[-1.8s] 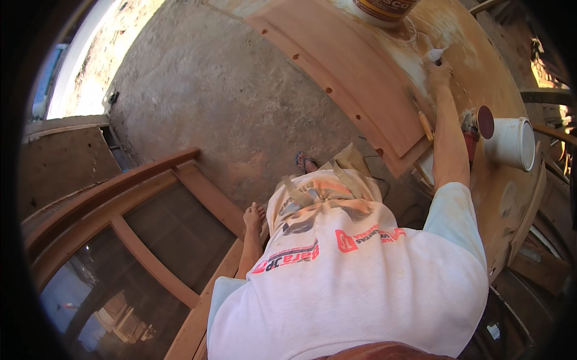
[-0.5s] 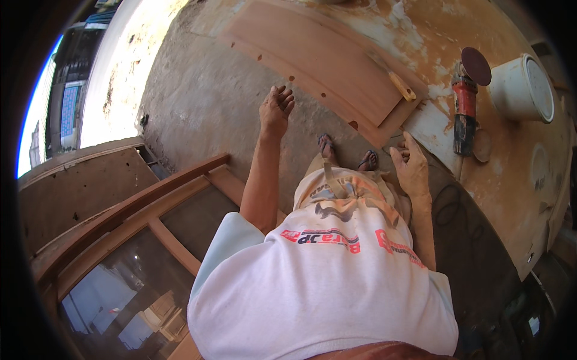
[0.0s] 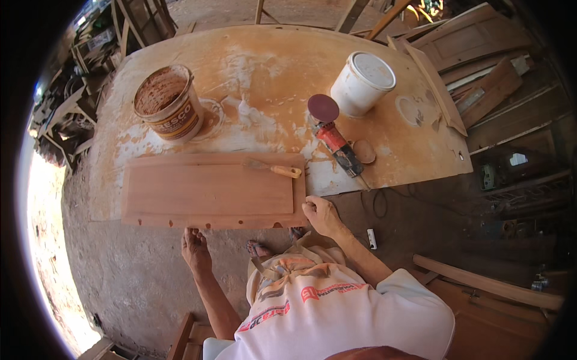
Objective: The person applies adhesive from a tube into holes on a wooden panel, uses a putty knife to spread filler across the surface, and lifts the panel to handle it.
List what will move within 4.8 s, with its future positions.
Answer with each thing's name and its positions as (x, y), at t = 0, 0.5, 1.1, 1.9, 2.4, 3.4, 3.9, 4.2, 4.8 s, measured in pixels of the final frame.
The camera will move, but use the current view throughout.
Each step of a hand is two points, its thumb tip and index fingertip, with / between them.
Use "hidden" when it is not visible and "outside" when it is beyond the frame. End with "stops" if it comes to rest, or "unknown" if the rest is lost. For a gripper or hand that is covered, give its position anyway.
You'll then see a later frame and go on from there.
tan sanding disc: (363, 151) (363, 151) (363, 151) (371, 156) (378, 154) (380, 158) (375, 160) (378, 161) (397, 156)
left hand: (185, 229)/(191, 227) (193, 222)/(196, 223) (188, 223)/(190, 224) (250, 288)/(251, 294) (227, 279)/(231, 281) (243, 298)/(248, 299) (247, 294)/(250, 297) (269, 244)/(272, 242) (247, 248)/(253, 249)
right hand: (306, 204)/(309, 202) (341, 178)/(348, 172) (377, 161)/(387, 157) (369, 160)/(381, 149) (375, 156)/(381, 142) (385, 154)/(384, 142) (385, 167)/(383, 153) (386, 166)/(381, 153) (393, 160)/(395, 151)

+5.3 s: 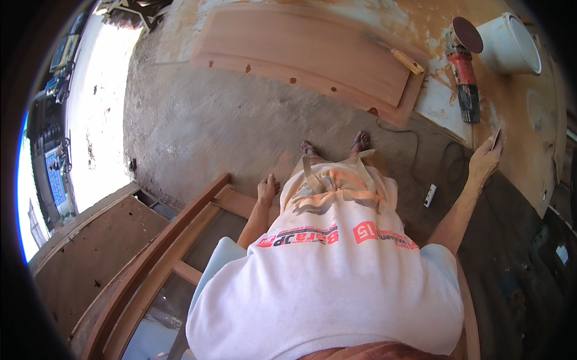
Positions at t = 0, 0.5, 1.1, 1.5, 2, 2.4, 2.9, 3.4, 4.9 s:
wooden panel: (311, 56) (311, 56) (311, 56) (311, 56) (311, 56) (305, 67) (272, 98) (241, 133) (264, 93)
putty knife with wooden handle: (399, 56) (399, 56) (403, 47) (437, 65) (433, 69) stops
left hand: (271, 173)/(276, 178) (267, 102)/(253, 82) (266, 78)/(273, 52) (268, 80)/(276, 52) (337, 123)/(339, 122) (338, 125)/(351, 120) (250, 167)/(276, 166) (240, 222)/(260, 192) (191, 169)/(201, 159)
right hand: (494, 135)/(500, 131) (490, 106)/(502, 106) (411, 68)/(414, 55) (423, 79)/(435, 73) (418, 63)/(426, 50) (409, 79)/(419, 69) (341, 140)/(349, 140) (285, 192)/(284, 186) (275, 107)/(268, 112)

